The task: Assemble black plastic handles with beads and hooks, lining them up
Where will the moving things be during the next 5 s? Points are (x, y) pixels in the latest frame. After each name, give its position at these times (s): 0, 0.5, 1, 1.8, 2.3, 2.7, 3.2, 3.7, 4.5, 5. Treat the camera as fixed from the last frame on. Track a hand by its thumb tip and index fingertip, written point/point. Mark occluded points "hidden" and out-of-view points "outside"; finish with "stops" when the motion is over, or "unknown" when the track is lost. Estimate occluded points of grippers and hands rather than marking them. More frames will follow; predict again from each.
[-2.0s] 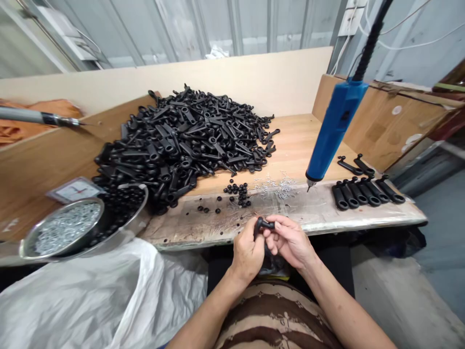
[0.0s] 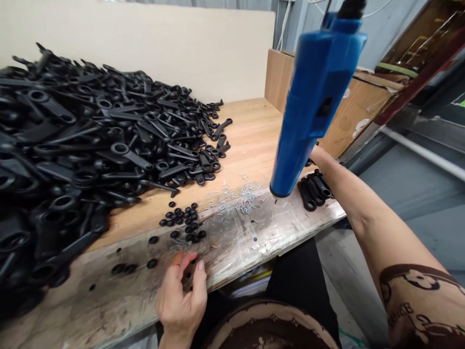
black plastic handle: hidden hidden hidden (63, 222) (215, 247) (226, 245) (230, 247) (241, 250) (331, 201) (318, 184)
small black bead: hidden hidden hidden (192, 234) (217, 291) (224, 288) (231, 279) (241, 291) hidden hidden
left hand: (200, 264)/(188, 251) (199, 273)/(193, 262) (77, 263)/(81, 250) (38, 238)/(47, 228) (207, 292)/(208, 266) (210, 289)/(213, 260) (217, 288)/(215, 262) (224, 296)/(221, 268) (224, 279)/(192, 256) (179, 264)/(157, 250)

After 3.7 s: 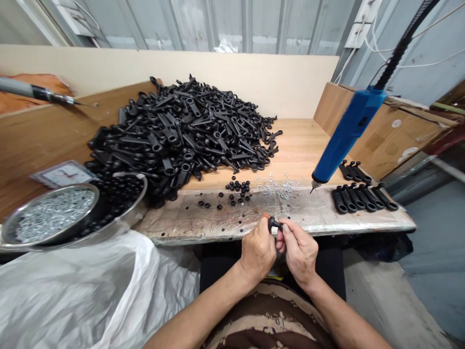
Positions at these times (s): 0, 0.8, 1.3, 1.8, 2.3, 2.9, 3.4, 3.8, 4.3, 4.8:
black plastic handle: (272, 224) (362, 209) (351, 194) (343, 182) (336, 173) stops
black plastic handle: hidden hidden hidden hidden (231, 165) (220, 182) (197, 241) (187, 239) (249, 228) (273, 235)
small black bead: hidden hidden hidden hidden hidden hidden (201, 205) (209, 203) (266, 223) (286, 231)
left hand: (268, 230)/(269, 213) (266, 225)/(254, 199) (237, 209)/(225, 197) (233, 205)/(224, 197) (227, 213)/(220, 202) (205, 207)/(214, 198) (206, 245)/(212, 232) (202, 237)/(202, 234) (260, 233)/(260, 225) (280, 241)/(282, 240)
right hand: (284, 227)/(277, 224) (366, 190)/(364, 188) unknown

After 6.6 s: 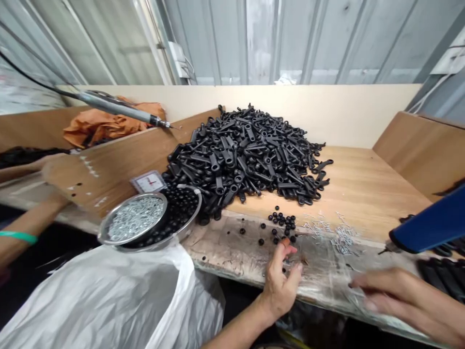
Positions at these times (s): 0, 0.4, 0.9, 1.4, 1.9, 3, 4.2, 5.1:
black plastic handle: hidden (306, 189) (310, 193) (237, 259) (243, 271) (290, 278) (325, 281) (371, 245)
small black bead: hidden hidden hidden (262, 242) (278, 251) outside (377, 308) hidden
left hand: (295, 267)/(290, 245) (289, 266)/(280, 245) (288, 256)/(286, 243) (249, 255)/(247, 242) (254, 272)/(256, 266) (325, 342)/(322, 298) (348, 297)/(348, 275) (304, 249)/(289, 228)
right hand: (361, 278)/(354, 272) (308, 192)/(306, 188) (310, 200)/(306, 195) (273, 250)/(268, 246) (279, 257)/(273, 252) outside (382, 308)/(373, 311) unknown

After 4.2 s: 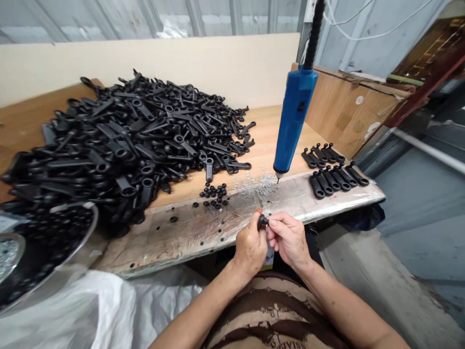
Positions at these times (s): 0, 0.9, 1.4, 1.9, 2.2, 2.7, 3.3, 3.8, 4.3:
black plastic handle: (262, 222) (286, 182) (298, 162) stops
black plastic handle: (240, 166) (240, 166) (240, 166) (236, 163) (167, 239) (145, 263) (221, 235) (254, 227) (308, 194)
small black bead: hidden hidden hidden hidden hidden (162, 226) (229, 232) (262, 225) hidden
left hand: (259, 226)/(259, 210) (224, 208)/(211, 198) (216, 214)/(211, 205) (212, 213)/(213, 207) (168, 227)/(173, 215) (150, 257)/(154, 248) (220, 241)/(223, 221) (260, 235)/(262, 224) (228, 217)/(221, 204)

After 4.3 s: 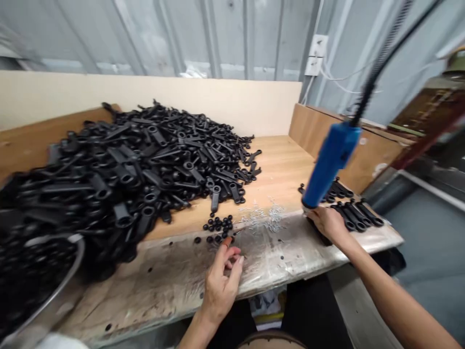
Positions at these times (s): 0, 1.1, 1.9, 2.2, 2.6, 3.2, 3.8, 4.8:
black plastic handle: hidden (176, 246) (167, 273) (217, 275) (252, 290) (296, 298) (311, 257) (312, 226)
small black bead: hidden hidden (190, 249) (230, 270) (265, 279) (306, 293) hidden hidden
left hand: (237, 260)/(229, 242) (189, 260)/(165, 245) (181, 270)/(180, 261) (222, 283)/(227, 264) (257, 290)/(261, 274) (292, 297)/(287, 272) (302, 269)/(291, 235) (267, 310)/(275, 313)
right hand: (308, 211)/(312, 218) (169, 231)/(172, 236) (187, 252)/(184, 251) (233, 269)/(225, 267) (271, 280)/(263, 274) (312, 290)/(301, 287) (312, 238)/(311, 250) (279, 258)/(286, 266)

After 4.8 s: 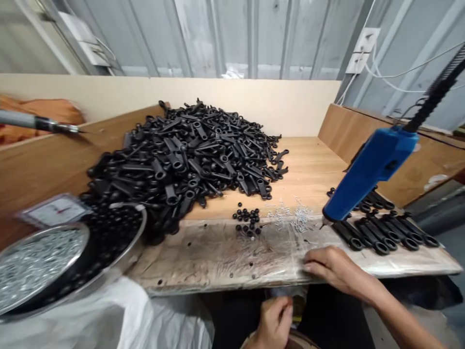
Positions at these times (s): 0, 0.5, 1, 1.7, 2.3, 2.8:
black plastic handle: hidden (263, 187) (255, 226) (226, 222) (266, 242) (276, 258)
small black bead: hidden hidden hidden (254, 233) (292, 265) (300, 268)
right hand: (308, 258)/(314, 268) (261, 194)/(262, 191) (250, 210)/(249, 220) (257, 236)/(254, 236) (297, 269)/(290, 256) (305, 268)/(296, 263)

